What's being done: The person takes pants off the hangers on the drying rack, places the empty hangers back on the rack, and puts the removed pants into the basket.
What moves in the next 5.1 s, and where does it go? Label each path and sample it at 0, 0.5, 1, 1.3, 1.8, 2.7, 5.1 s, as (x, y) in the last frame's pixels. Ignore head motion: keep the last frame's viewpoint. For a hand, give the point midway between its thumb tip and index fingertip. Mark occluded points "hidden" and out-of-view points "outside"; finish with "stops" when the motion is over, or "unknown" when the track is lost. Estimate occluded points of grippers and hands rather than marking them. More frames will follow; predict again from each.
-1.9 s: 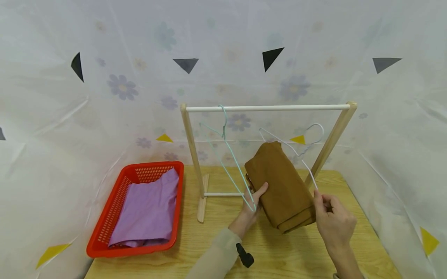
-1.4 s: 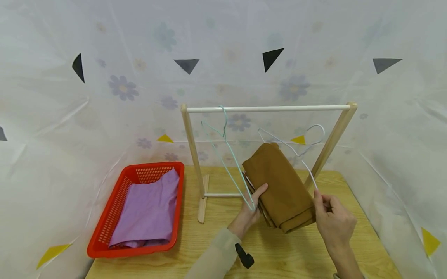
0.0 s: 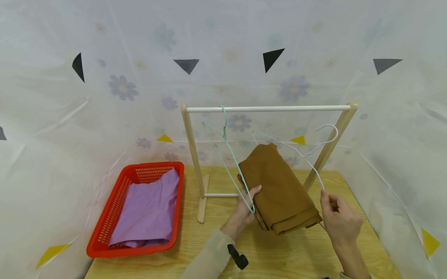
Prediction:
brown folded pants: (277, 188) (274, 188) (270, 189) (268, 188) (268, 186) (269, 187) hidden
white wire hanger: (305, 158) (306, 161) (306, 164) (307, 165) (306, 166) (297, 167) (310, 170)
left hand: (262, 186) (257, 187) (252, 188) (251, 188) (251, 188) (258, 188) unknown
right hand: (328, 197) (331, 199) (335, 201) (337, 201) (331, 204) (318, 206) (333, 205)

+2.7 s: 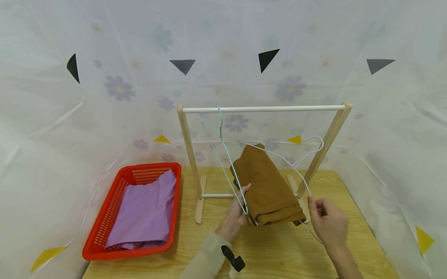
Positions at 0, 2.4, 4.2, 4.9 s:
white wire hanger: (293, 167) (306, 169) (310, 171) (323, 164)
right hand: (314, 205) (329, 204) (338, 203) (343, 204)

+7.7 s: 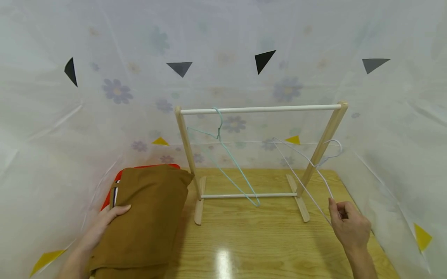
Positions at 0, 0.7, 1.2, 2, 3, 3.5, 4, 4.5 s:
brown folded pants: (145, 219) (133, 210) (133, 200) (143, 194) (146, 200) (144, 201) (144, 204) (143, 207)
left hand: (134, 206) (121, 200) (122, 188) (133, 183) (135, 188) (133, 189) (133, 192) (130, 196)

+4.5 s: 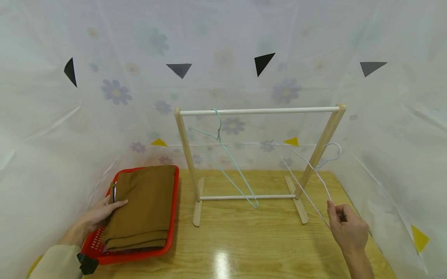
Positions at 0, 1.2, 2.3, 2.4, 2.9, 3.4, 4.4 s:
left hand: (128, 197) (124, 208) unknown

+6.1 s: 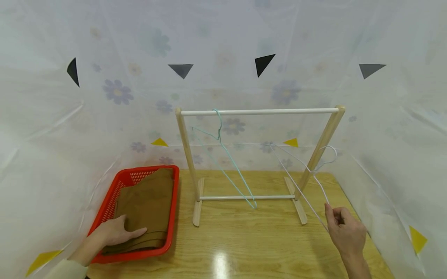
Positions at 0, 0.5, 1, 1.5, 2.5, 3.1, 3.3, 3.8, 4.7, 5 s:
left hand: (136, 224) (136, 232) (140, 242) (138, 232) (167, 187) (171, 184) stops

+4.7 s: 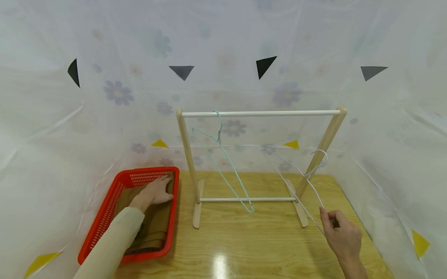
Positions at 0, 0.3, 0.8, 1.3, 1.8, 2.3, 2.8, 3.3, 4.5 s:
white wire hanger: (305, 177) (305, 176) (306, 175) (305, 175) (304, 176) (304, 176) (303, 174) (306, 165) (299, 150)
left hand: (174, 186) (174, 185) (181, 179) (191, 174) (193, 167) stops
right hand: (326, 216) (326, 216) (327, 215) (326, 215) (326, 215) (325, 215) (325, 212) (330, 203) (324, 184)

